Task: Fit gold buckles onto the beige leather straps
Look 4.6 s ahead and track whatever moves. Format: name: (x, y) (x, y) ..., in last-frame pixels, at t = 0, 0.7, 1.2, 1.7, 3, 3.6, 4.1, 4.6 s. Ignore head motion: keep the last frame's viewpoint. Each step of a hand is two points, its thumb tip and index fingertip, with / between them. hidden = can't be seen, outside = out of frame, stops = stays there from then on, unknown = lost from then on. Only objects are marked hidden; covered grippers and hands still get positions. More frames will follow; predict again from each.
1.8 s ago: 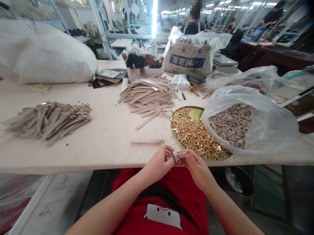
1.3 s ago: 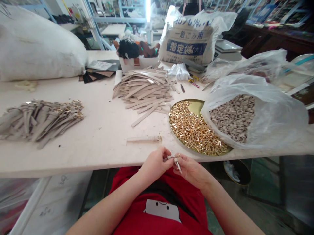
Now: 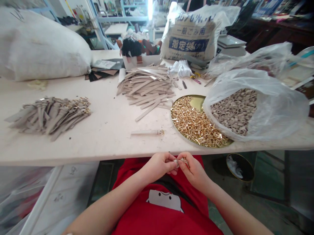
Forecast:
beige leather strap with gold buckle: (177, 162) (174, 157) (175, 159) (170, 155) (147, 132) stops
beige leather strap: (147, 112) (147, 112) (147, 112) (147, 112) (156, 113) (174, 155) (170, 153) (164, 152)
small beige leather loop: hidden hidden hidden hidden hidden hidden (208, 121) (177, 137)
left hand: (180, 164)/(178, 166) (175, 160)/(171, 169) (177, 161)/(172, 170) (168, 158)/(168, 166) (156, 108)/(152, 108) (185, 146)/(191, 139) (184, 140)/(183, 136) (177, 139)/(171, 143)
right hand: (178, 161)/(178, 162) (180, 154)/(176, 154) (181, 154)/(176, 154) (172, 161)/(167, 152) (214, 118)/(210, 114) (230, 121)/(230, 120) (209, 123)/(208, 117) (180, 134)/(179, 136)

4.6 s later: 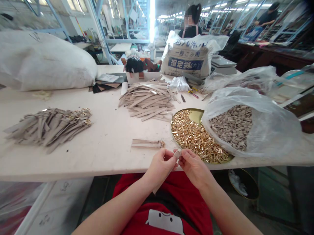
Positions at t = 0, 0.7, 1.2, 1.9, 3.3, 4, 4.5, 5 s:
beige leather strap: (166, 170) (171, 165) (170, 155) (167, 161) (174, 163) (176, 167) (180, 168) (180, 159)
gold buckle: hidden hidden hidden (180, 161) (175, 159) (176, 166) (182, 169) hidden
small beige leather loop: (179, 153) (174, 162) (174, 152) hidden hidden hidden hidden hidden
left hand: (179, 156)/(173, 159) (173, 164)/(173, 153) (176, 151)/(175, 155) (179, 160)/(176, 163) (178, 160)/(175, 166) (180, 168)/(174, 172) (185, 173)/(180, 176) (183, 157)/(183, 160)
right hand: (182, 151)/(181, 153) (177, 161)/(173, 159) (191, 145)/(193, 148) (182, 171)/(182, 171) (181, 158)/(179, 160) (179, 164)/(179, 169) (186, 167)/(186, 171) (225, 136)/(223, 138)

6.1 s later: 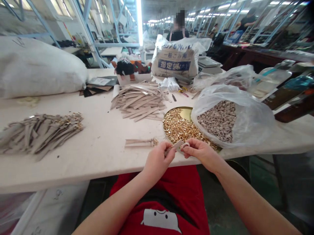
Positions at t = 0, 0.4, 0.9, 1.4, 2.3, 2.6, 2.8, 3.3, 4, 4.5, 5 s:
beige leather strap: (173, 148) (171, 150) (171, 151) (168, 149) (170, 165) (169, 168) (169, 169) (167, 167) (168, 170) (167, 171) (165, 170)
gold buckle: hidden hidden hidden (169, 150) (179, 157) (179, 164) (179, 164) (176, 164) (178, 166) (178, 168) (175, 169)
small beige leather loop: (185, 146) (182, 148) (176, 151) (170, 152) (172, 165) (172, 167) (171, 168) (169, 168) (170, 170) (169, 171) (167, 171)
left hand: (175, 150)/(173, 152) (171, 154)/(170, 156) (173, 152)/(172, 157) (170, 153)/(165, 150) (172, 171)/(169, 165) (172, 175)/(169, 167) (169, 172)/(168, 171) (168, 170)/(165, 171) (168, 174)/(169, 173) (167, 175)/(166, 175) (168, 172)/(164, 180)
right hand: (182, 148)/(185, 150) (182, 147)/(182, 151) (176, 148)/(176, 148) (179, 147)/(173, 151) (176, 158)/(180, 161) (173, 165)/(175, 161) (175, 163)/(178, 163) (171, 166)/(171, 163) (172, 166)/(174, 165) (171, 167)/(173, 166) (170, 167)/(170, 169)

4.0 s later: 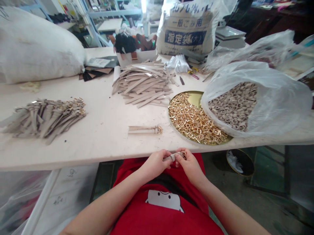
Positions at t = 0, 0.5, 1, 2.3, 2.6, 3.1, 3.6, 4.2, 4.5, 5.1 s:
beige leather strap: (171, 157) (170, 158) (169, 158) (166, 162) (160, 146) (142, 139) stops
beige leather strap: hidden hidden hidden hidden hidden hidden (130, 89) (171, 169) (175, 159) (171, 141)
gold buckle: (182, 154) (182, 156) (179, 156) hidden hidden (158, 135) stops
small beige leather loop: hidden hidden hidden hidden hidden hidden hidden hidden (224, 110) (187, 129)
left hand: (171, 161)/(172, 160) (170, 162)/(169, 162) (171, 160)/(167, 166) (170, 165)/(167, 174) (159, 149)/(157, 155) (141, 106)/(139, 106) (132, 82)/(128, 84) (183, 160)/(184, 164) (184, 151)/(187, 148) (174, 141)/(177, 146)
right hand: (175, 154)/(177, 153) (174, 154)/(176, 154) (173, 155)/(174, 156) (171, 160)/(168, 156) (165, 144)/(161, 143) (162, 131)/(162, 129) (170, 132)/(171, 123) (223, 111)/(222, 113) (224, 109)/(226, 111) (188, 128)/(189, 132)

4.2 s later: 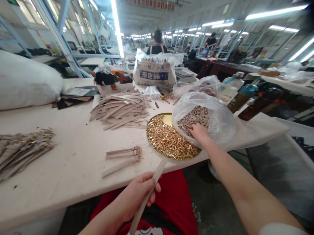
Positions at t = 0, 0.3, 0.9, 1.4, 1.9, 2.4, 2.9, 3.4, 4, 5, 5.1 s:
beige leather strap: (148, 195) (151, 182) (149, 164) (149, 170) (142, 184) (145, 171) (147, 183) (138, 190) (141, 184) (150, 176) (150, 176)
gold buckle: hidden hidden hidden hidden hidden hidden (157, 155) (156, 171) (157, 176) (158, 164) (156, 169)
small beige leather loop: hidden (191, 128) (162, 149) (154, 167) (153, 171) hidden hidden hidden hidden hidden hidden
left hand: (159, 182)/(160, 186) (159, 172)/(162, 169) (151, 163)/(155, 168) (149, 165)/(153, 163) (152, 173)/(153, 162) (153, 160)/(153, 168) (158, 158)/(155, 164) (154, 173)/(151, 177) (158, 175)/(153, 178) (151, 175)/(149, 184) (151, 177)/(149, 185)
right hand: (191, 129)/(191, 130) (190, 128)/(192, 129) (163, 148)/(165, 152) (154, 165)/(156, 164) (152, 167)/(156, 170) (182, 140)/(179, 144) (161, 161)/(157, 160) (158, 170)/(159, 168) (159, 174)/(158, 163) (160, 165)/(160, 161) (157, 170)/(157, 167)

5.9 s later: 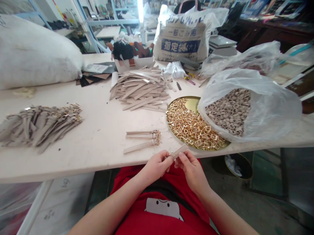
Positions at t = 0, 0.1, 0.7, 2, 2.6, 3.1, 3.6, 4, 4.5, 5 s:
beige leather strap: (172, 157) (172, 157) (172, 162) (174, 150) (176, 150) (174, 159) (175, 161) (172, 150) (163, 147) (157, 159)
gold buckle: (173, 155) (173, 156) (174, 165) hidden hidden hidden hidden hidden hidden hidden
small beige leather loop: hidden hidden hidden hidden (224, 120) (185, 157) (184, 152) (183, 147) (174, 142) (165, 150)
left hand: (174, 157)/(171, 164) (174, 158)/(172, 164) (175, 164)/(170, 169) (175, 151)/(175, 156) (179, 150)/(177, 157) (175, 160)/(173, 167) (178, 161)/(177, 167) (172, 151)/(171, 158) (167, 144)/(167, 150) (162, 150)/(162, 154)
right hand: (180, 154)/(178, 159) (181, 153)/(179, 158) (178, 158)/(176, 164) (189, 148)/(185, 147) (223, 121)/(224, 123) (183, 159)/(176, 159) (184, 150)/(175, 148) (184, 146)/(176, 144) (175, 142)/(172, 138) (167, 151)/(166, 152)

